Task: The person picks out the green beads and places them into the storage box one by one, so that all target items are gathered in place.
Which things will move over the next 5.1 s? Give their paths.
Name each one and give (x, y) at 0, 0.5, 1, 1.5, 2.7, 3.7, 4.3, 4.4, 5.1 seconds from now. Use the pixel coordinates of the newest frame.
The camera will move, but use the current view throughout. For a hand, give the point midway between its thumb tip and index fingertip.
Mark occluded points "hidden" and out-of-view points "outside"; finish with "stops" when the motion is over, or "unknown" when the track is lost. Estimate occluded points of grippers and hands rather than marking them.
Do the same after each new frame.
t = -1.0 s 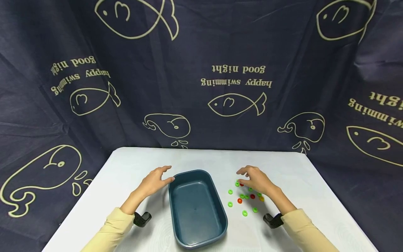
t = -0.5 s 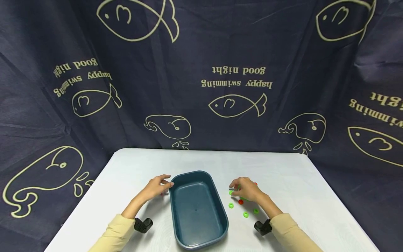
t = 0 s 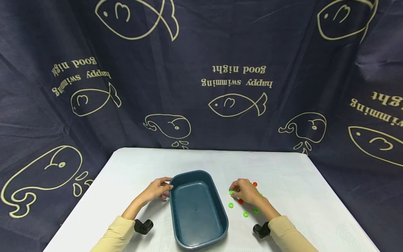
green ring bead: (231, 193) (228, 180) (202, 171) (184, 184) (185, 191) stops
green ring bead: (238, 185) (238, 185) (238, 185) (238, 185) (238, 185) (238, 185) (238, 185) (238, 185) (231, 170)
right hand: (232, 194) (228, 182) (201, 173) (183, 186) (191, 176) (234, 180) (238, 187) (238, 187) (230, 171)

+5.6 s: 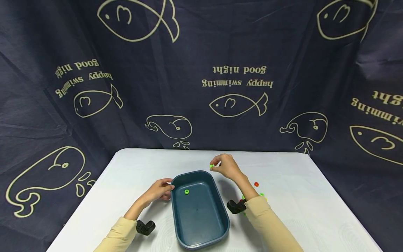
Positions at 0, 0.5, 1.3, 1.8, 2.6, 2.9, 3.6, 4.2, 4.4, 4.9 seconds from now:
green ring bead: (212, 167) (193, 177) (195, 189) stops
green ring bead: (241, 182) (241, 182) (241, 182) (241, 182) (241, 182) (241, 182) (241, 182) (241, 182) (241, 181) (239, 173)
right hand: (211, 168) (193, 179) (194, 191) (193, 184) (209, 170) (221, 169) (239, 179) (241, 183) (241, 183) (238, 176)

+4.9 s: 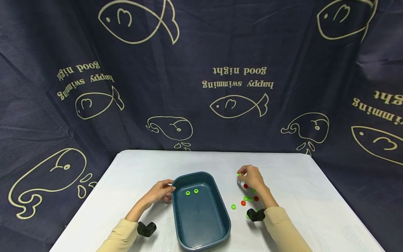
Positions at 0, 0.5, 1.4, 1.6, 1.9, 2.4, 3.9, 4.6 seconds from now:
green ring bead: (240, 174) (229, 169) (200, 173) (194, 177) (188, 182) (182, 193) (182, 198) (182, 198)
right hand: (239, 177) (228, 170) (199, 175) (193, 178) (187, 184) (181, 195) (195, 178) (226, 173)

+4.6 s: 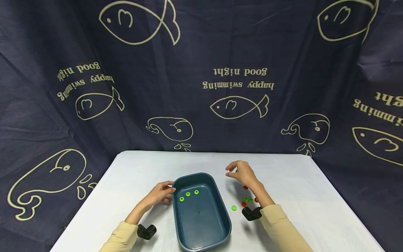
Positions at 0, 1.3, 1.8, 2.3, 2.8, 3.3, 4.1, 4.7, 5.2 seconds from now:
green ring bead: hidden (254, 192) (254, 187) (247, 180) (232, 174) (215, 172) (191, 184) (189, 199) (189, 200)
right hand: (227, 174) (255, 194) (254, 189) (247, 182) (232, 176) (214, 174) (189, 186) (187, 201) (187, 194)

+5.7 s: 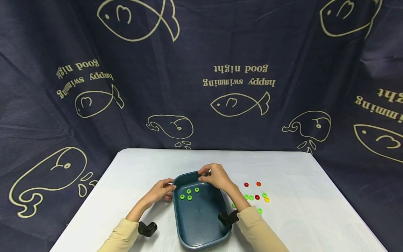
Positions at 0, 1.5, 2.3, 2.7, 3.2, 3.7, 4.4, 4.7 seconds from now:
green ring bead: (264, 195) (264, 195) (263, 195) (261, 185) (249, 173) (228, 168) (194, 179) (191, 188)
right hand: (199, 177) (261, 189) (265, 195) (261, 186) (248, 174) (227, 169) (192, 181) (189, 190)

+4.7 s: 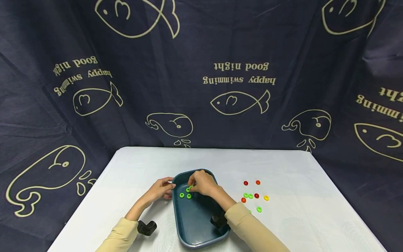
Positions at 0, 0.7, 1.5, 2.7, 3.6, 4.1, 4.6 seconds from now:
green ring bead: (191, 187) (193, 196) stops
green ring bead: (234, 204) (234, 204) (234, 204) (234, 204) (234, 204) (236, 198) (229, 181)
right hand: (189, 189) (191, 198) (197, 181) (230, 182) (235, 206) (236, 200) (229, 184)

